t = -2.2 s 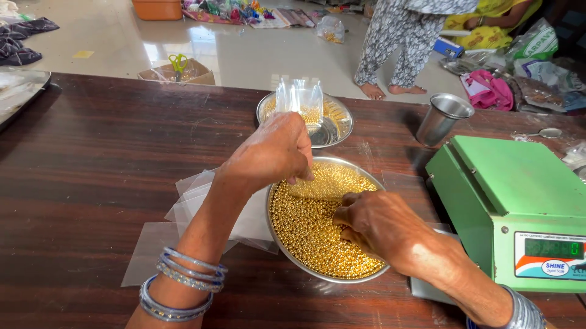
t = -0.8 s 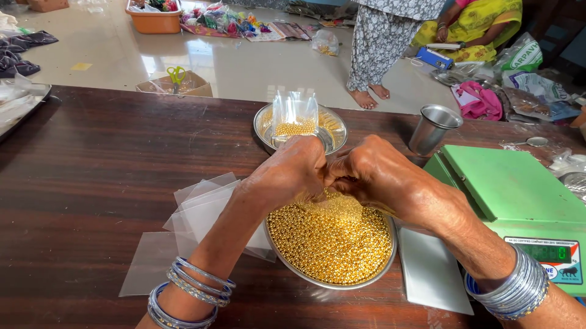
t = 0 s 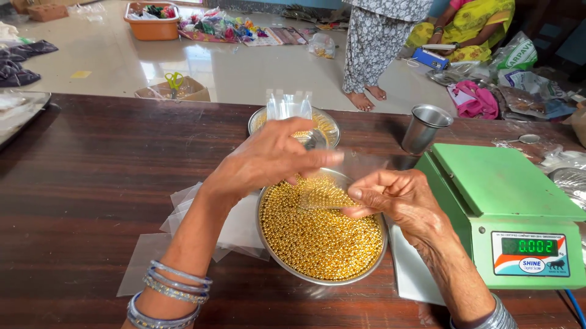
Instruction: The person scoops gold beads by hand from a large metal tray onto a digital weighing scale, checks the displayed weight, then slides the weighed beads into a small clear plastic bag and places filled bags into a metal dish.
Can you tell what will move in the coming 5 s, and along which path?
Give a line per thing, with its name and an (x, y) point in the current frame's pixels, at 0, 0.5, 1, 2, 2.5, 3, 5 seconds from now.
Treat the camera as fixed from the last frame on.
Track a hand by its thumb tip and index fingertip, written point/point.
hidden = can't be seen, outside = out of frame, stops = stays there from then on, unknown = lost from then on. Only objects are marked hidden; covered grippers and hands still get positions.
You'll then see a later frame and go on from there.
small clear plastic bag of gold beads: (333, 188) (409, 210) (532, 195) (533, 169) (558, 171) stops
left hand: (333, 160)/(320, 143) (392, 213)/(382, 220) (494, 185)/(484, 188) (470, 173)/(472, 171) (467, 185)/(495, 151) (426, 212)/(439, 167) unknown
right hand: (354, 195)/(352, 193) (414, 221)/(409, 216) (539, 207)/(534, 206) (540, 175)/(535, 169) outside outside (387, 219)/(388, 221)

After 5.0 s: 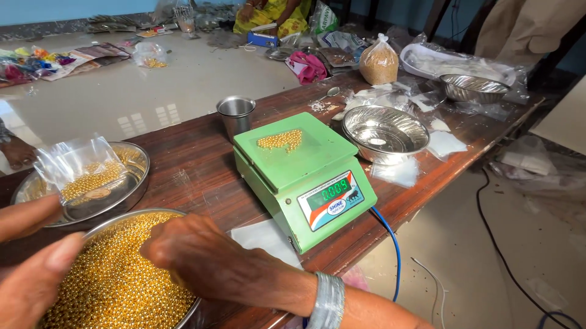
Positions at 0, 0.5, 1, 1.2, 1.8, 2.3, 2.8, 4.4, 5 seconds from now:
small clear plastic bag of gold beads: (283, 145) (283, 145) (286, 142) (289, 136) (274, 134) (271, 134) (289, 153) (283, 159) (283, 159)

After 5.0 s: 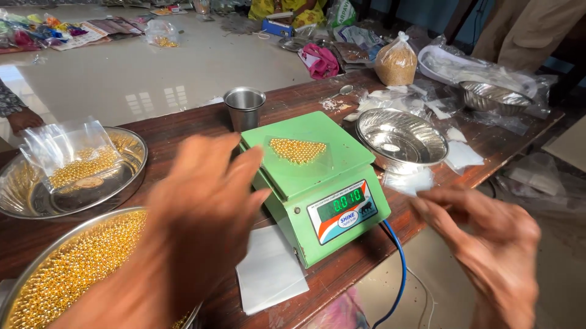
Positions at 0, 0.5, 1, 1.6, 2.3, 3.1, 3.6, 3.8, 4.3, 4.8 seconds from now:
small clear plastic bag of gold beads: (299, 155) (299, 155) (300, 147) (134, 131) (66, 165) (70, 171) (33, 182) stops
left hand: (263, 204)/(250, 159) (284, 176)/(271, 135) (268, 175)/(273, 156) (101, 90)/(88, 100) (39, 156)/(32, 156) (45, 157)/(25, 157) outside outside outside outside
right hand: (419, 211)/(419, 202) (337, 171)/(338, 152) (327, 164)/(317, 151) (166, 112)/(164, 118) (97, 153)/(96, 155) (106, 165)/(106, 152) (83, 151)/(71, 137) (72, 211)/(68, 202) (262, 325)/(243, 293) (274, 281)/(257, 271)

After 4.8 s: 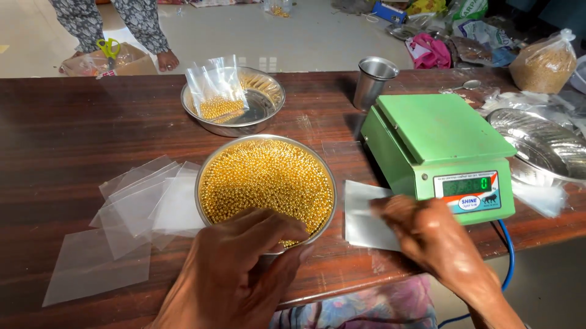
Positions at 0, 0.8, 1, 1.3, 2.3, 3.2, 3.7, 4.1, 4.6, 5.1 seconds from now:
small clear plastic bag of gold beads: (370, 214) (383, 199) (377, 185) (364, 184) (329, 172) (337, 197) (323, 225) (341, 211) (321, 200) (293, 195)
left hand: (302, 254)/(304, 234) (372, 220)/(365, 184) (368, 214)/(360, 167) (351, 211)/(350, 182) (300, 190)/(297, 195) (310, 220)/(320, 217) (337, 236)/(296, 247) (348, 251)/(312, 249) (321, 233)/(316, 164) (262, 201)/(258, 175)
right hand: (394, 225)/(376, 214) (388, 187)/(396, 193) (411, 179)/(403, 173) (411, 156)/(394, 154) (372, 218)/(382, 194) (368, 205)/(362, 210) (377, 212)/(372, 203) (356, 219)/(347, 212) (327, 224)/(331, 201) (308, 196)/(300, 177)

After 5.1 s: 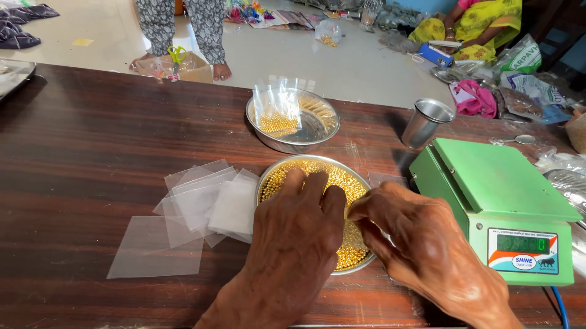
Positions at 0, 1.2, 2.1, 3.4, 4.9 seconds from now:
small clear plastic bag of gold beads: (353, 224) (309, 180) (302, 171) (317, 177) (313, 166)
left hand: (325, 224)/(328, 199) (297, 198)/(306, 173) (284, 191)/(287, 176) (333, 191)/(315, 167) (310, 183)/(292, 172)
right hand: (367, 227)/(362, 207) (339, 239)/(320, 205) (322, 210)/(317, 199) (323, 164)/(335, 168) (342, 206)/(324, 188)

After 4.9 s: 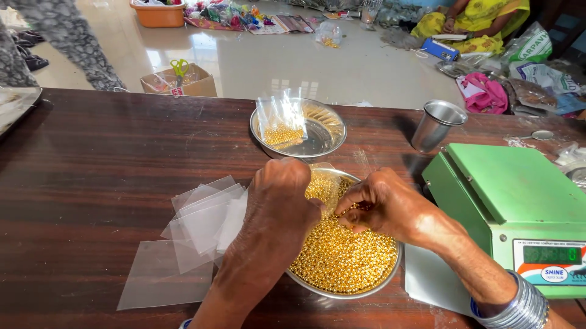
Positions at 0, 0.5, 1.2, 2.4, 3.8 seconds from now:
small clear plastic bag of gold beads: (321, 187) (331, 190) (331, 209) (343, 194) (515, 169)
left hand: (319, 205)/(300, 195) (321, 210)/(307, 194) (335, 225)/(317, 203) (330, 185)/(341, 192) (474, 169)/(484, 169)
right hand: (354, 226)/(334, 207) (371, 198)/(353, 191) (361, 190)/(354, 198) (377, 196)/(371, 192) (558, 171)/(549, 164)

